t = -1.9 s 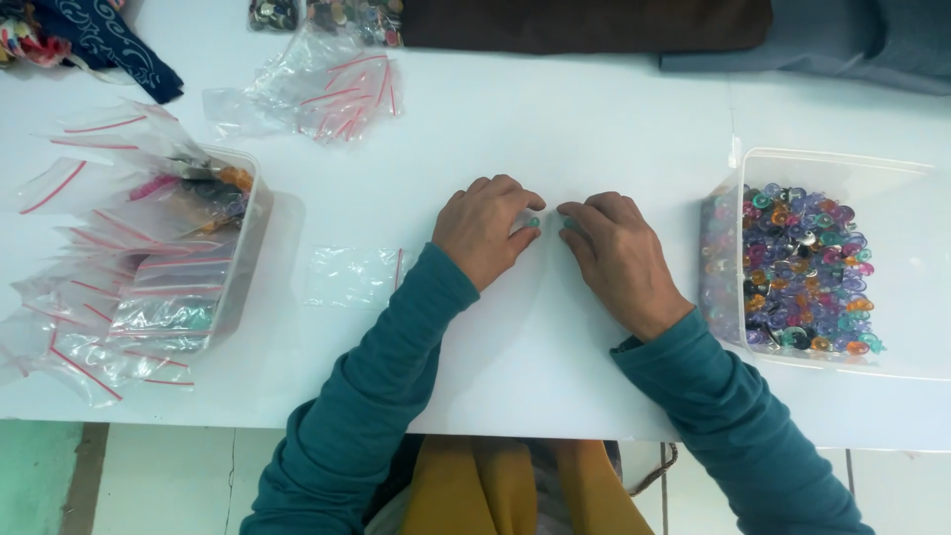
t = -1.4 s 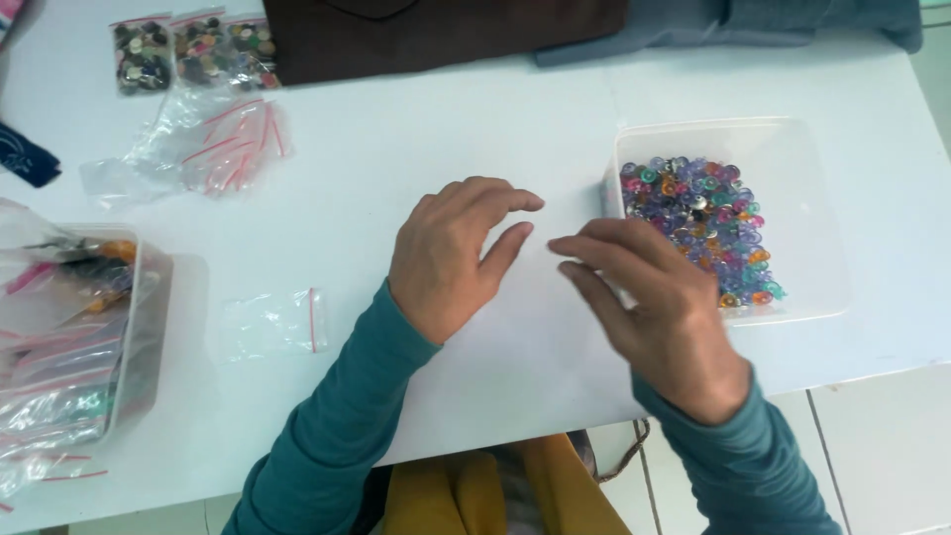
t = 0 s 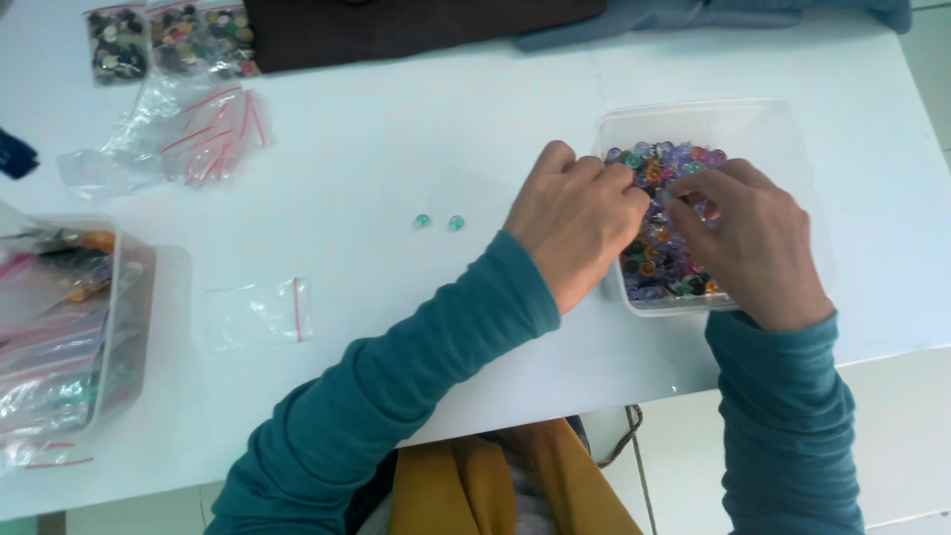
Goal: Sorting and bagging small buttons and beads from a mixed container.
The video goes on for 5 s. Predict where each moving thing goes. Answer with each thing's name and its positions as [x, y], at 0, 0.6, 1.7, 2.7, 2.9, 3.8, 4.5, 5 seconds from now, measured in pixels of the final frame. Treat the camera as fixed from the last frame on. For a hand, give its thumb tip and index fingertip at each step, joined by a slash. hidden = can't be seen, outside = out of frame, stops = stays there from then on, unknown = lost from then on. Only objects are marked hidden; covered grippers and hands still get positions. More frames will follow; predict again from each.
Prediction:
left hand: [619, 218]/[620, 219] [425, 261]/[421, 242] [663, 189]/[675, 188] [686, 171]/[682, 187] [691, 173]/[684, 186] [414, 291]/[412, 278] [437, 271]/[435, 253] [700, 266]/[712, 266]
right hand: [669, 207]/[679, 193] [460, 251]/[452, 237] [732, 179]/[720, 163] [703, 209]/[700, 203] [722, 177]/[721, 173] [452, 280]/[445, 268] [478, 284]/[465, 269] [779, 262]/[751, 268]

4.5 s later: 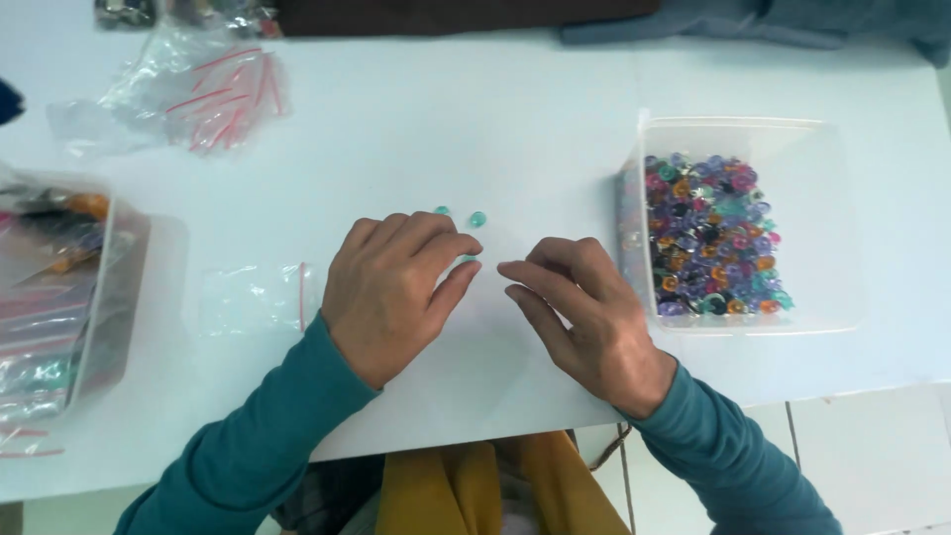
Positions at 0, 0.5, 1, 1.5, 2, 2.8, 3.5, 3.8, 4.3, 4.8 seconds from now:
translucent teal button: hidden hidden hidden hidden hidden [569, 266] [441, 305] stops
translucent teal button: hidden hidden hidden hidden hidden [588, 280] [471, 300] stops
left hand: [472, 269]/[471, 250] [730, 284]/[742, 285] [709, 273]/[717, 255] [697, 265]/[707, 254] [703, 254]/[709, 245] [570, 282]/[558, 259] [439, 316]/[432, 296] [434, 311]/[426, 292] [692, 218]/[702, 209] [651, 178]/[660, 190]
right hand: [515, 287]/[505, 270] [808, 286]/[777, 290] [744, 269]/[739, 268] [725, 271]/[716, 251] [725, 266]/[712, 240] [585, 289]/[576, 241] [465, 310]/[441, 265] [477, 303]/[458, 259] [785, 210]/[765, 193] [730, 228]/[712, 208]

